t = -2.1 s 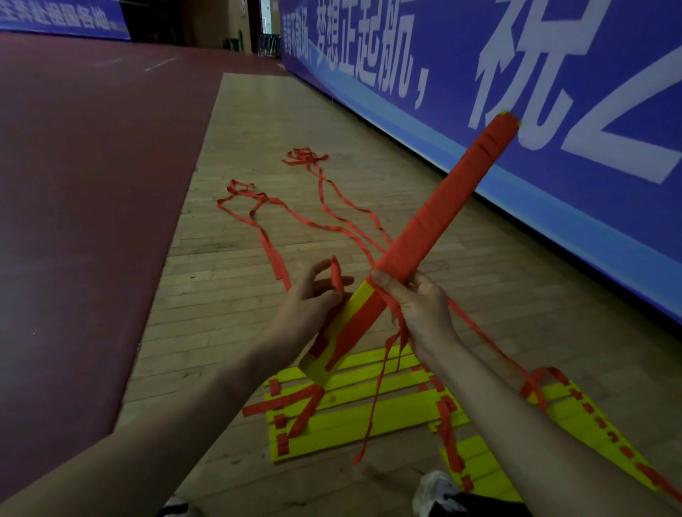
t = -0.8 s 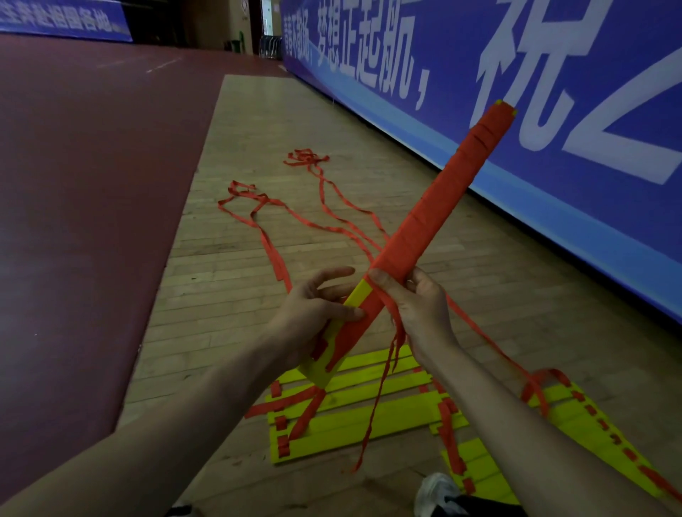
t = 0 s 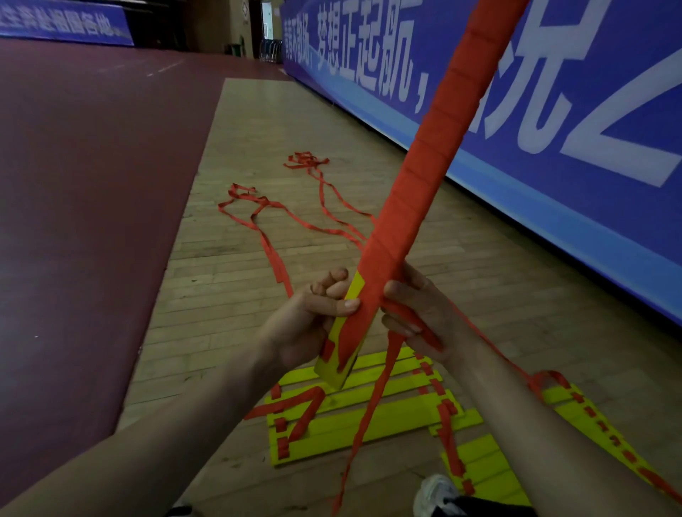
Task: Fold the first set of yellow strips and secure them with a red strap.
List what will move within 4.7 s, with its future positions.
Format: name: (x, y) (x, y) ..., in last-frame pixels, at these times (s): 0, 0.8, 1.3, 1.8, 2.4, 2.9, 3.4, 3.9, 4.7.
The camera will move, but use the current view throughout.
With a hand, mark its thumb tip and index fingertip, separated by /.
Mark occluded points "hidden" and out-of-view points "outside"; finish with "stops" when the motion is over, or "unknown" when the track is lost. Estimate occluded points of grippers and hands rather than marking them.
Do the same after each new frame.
yellow strip bundle wrapped in red strap: (421, 181) (450, 197) (439, 228) (406, 211) (436, 213) (420, 218) (390, 209) (414, 211) (424, 177)
left hand: (366, 320)/(352, 275) (380, 307)/(365, 287) (363, 297)/(360, 277) (366, 289)/(372, 290) (377, 315)/(363, 279) (361, 311)/(370, 264) (347, 298)/(351, 257) (362, 301)/(362, 279) (377, 304)/(343, 268)
right hand: (385, 291)/(375, 266) (374, 273)/(386, 259) (361, 273)/(376, 277) (364, 275)/(379, 255) (373, 263)/(382, 257) (388, 251)/(388, 267) (373, 274)/(381, 288) (376, 264)/(382, 283) (369, 257)/(376, 281)

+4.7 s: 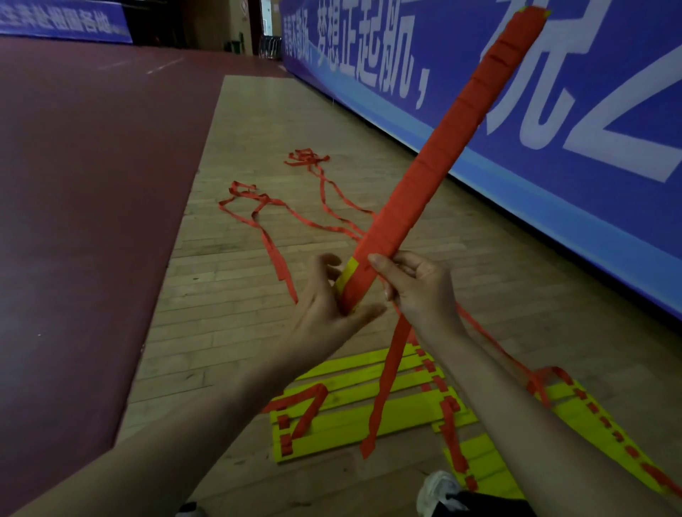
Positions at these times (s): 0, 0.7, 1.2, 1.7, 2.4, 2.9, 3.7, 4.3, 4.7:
yellow strip bundle wrapped in red strap: (428, 173) (444, 177) (435, 188) (424, 192) (423, 200) (415, 207) (307, 316) (278, 349) (281, 346)
left hand: (381, 301)/(347, 265) (354, 285)/(360, 286) (354, 269)/(366, 280) (366, 298)/(355, 275) (373, 302)/(379, 292) (327, 267)/(340, 271) (345, 301)/(337, 294) (342, 299)/(350, 301) (347, 277)/(354, 309)
right hand: (372, 254)/(381, 278) (376, 265)/(384, 269) (378, 260)/(373, 257) (375, 255)/(364, 254) (380, 261)/(379, 258) (379, 269)/(378, 268) (368, 288)/(381, 299) (377, 280)/(363, 282) (379, 270)/(372, 283)

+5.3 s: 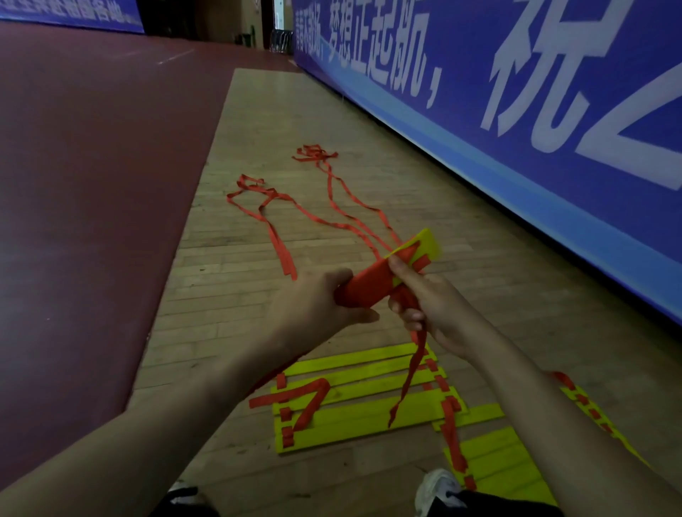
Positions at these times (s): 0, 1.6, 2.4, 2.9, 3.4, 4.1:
yellow strip bundle wrapped in red strap: (298, 341) (295, 355) (286, 331) (279, 353) stops
left hand: (379, 311)/(353, 296) (354, 287)/(369, 313) (352, 279)/(342, 301) (348, 299)/(336, 304) (355, 277)/(345, 299) (357, 299)/(351, 304)
right hand: (389, 256)/(388, 288) (389, 267)/(391, 288) (405, 269)/(388, 284) (403, 276)/(393, 287) (410, 273)/(403, 285) (402, 274)/(390, 285)

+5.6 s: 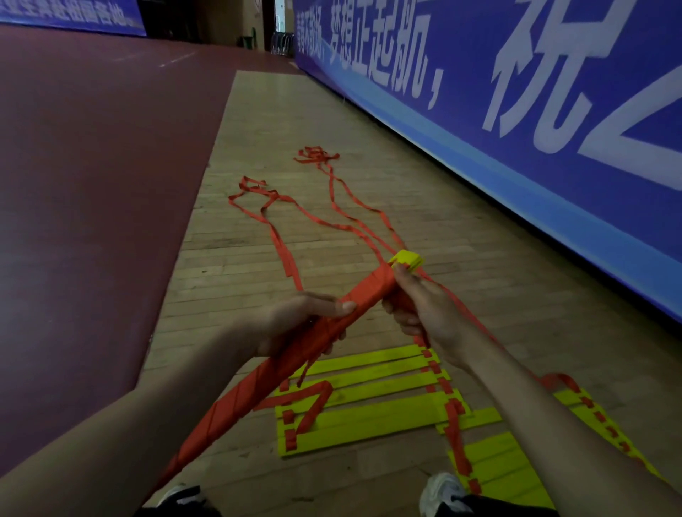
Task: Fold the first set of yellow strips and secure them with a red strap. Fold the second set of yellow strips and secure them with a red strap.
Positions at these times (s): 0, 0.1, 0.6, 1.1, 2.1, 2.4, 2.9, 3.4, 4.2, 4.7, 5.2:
yellow strip bundle wrapped in red strap: (272, 373) (270, 374) (273, 360) (224, 381) (204, 306) (179, 337) (179, 372) stops
set of yellow strips with loose red straps: (365, 400) (365, 400) (365, 400) (365, 400) (365, 400) (365, 400) (365, 400) (365, 400) (364, 397) (334, 388) (320, 393)
left hand: (355, 312)/(350, 321) (356, 313)/(352, 321) (356, 315)/(343, 306) (362, 325)/(366, 297) (180, 299)/(188, 298) (161, 374)/(168, 366) (141, 454)/(159, 436) (204, 404)/(211, 395) (289, 442)/(310, 413) (241, 408)/(255, 383) (291, 404)/(288, 408)
right hand: (392, 264)/(389, 293) (392, 270)/(385, 299) (394, 287)/(385, 305) (386, 284)/(378, 302) (202, 306)/(193, 292) (178, 376)/(167, 367) (186, 435)/(165, 437) (250, 388)/(245, 388) (367, 433)/(356, 404) (353, 424)/(346, 403) (327, 433)/(324, 413)

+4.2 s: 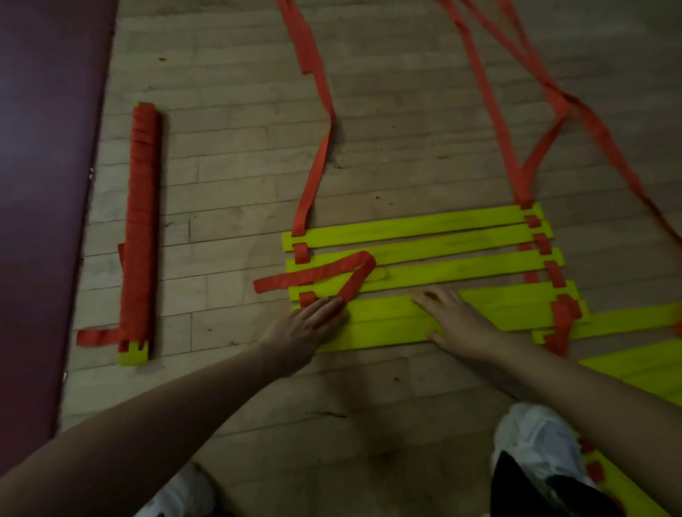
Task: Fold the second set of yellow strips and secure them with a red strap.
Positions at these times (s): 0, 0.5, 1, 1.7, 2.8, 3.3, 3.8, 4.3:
set of yellow strips with loose red straps: (421, 279) (377, 263) (356, 270) (350, 282) (341, 300) (334, 319) (334, 326) (331, 321)
left hand: (312, 339)/(343, 305) (239, 289)/(258, 253) (313, 290)/(309, 295) (302, 271)/(305, 275) (306, 289)/(307, 290) (303, 292)/(307, 285) (300, 291)/(303, 295) (298, 279)/(307, 283)
right hand: (425, 335)/(411, 292) (406, 322)/(397, 291) (368, 337)/(364, 307) (364, 301)/(368, 294) (349, 320)/(359, 332) (352, 322)/(353, 318) (358, 331)/(363, 305) (364, 307)/(359, 304)

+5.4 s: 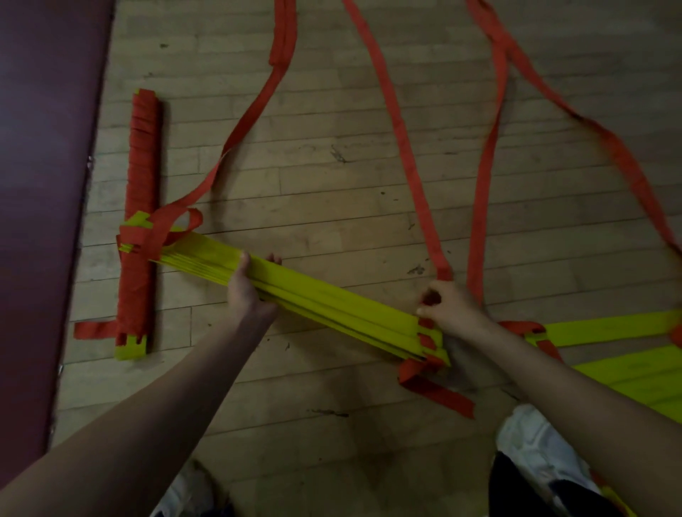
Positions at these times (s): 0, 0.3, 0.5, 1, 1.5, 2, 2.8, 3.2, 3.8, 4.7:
set of yellow strips with loose red straps: (288, 290) (292, 294) (292, 293) (296, 301) (331, 319) (310, 280) hidden hidden hidden hidden
left hand: (253, 249)/(274, 255) (266, 244)/(269, 255) (266, 245)/(273, 254) (275, 274)/(271, 272) (308, 274)/(306, 276) (285, 208)/(277, 212) unknown
right hand: (416, 310)/(416, 304) (379, 335)/(380, 315) (379, 329)/(384, 316) (394, 287)/(395, 295) (337, 341)/(340, 313) (323, 184)/(318, 174) unknown

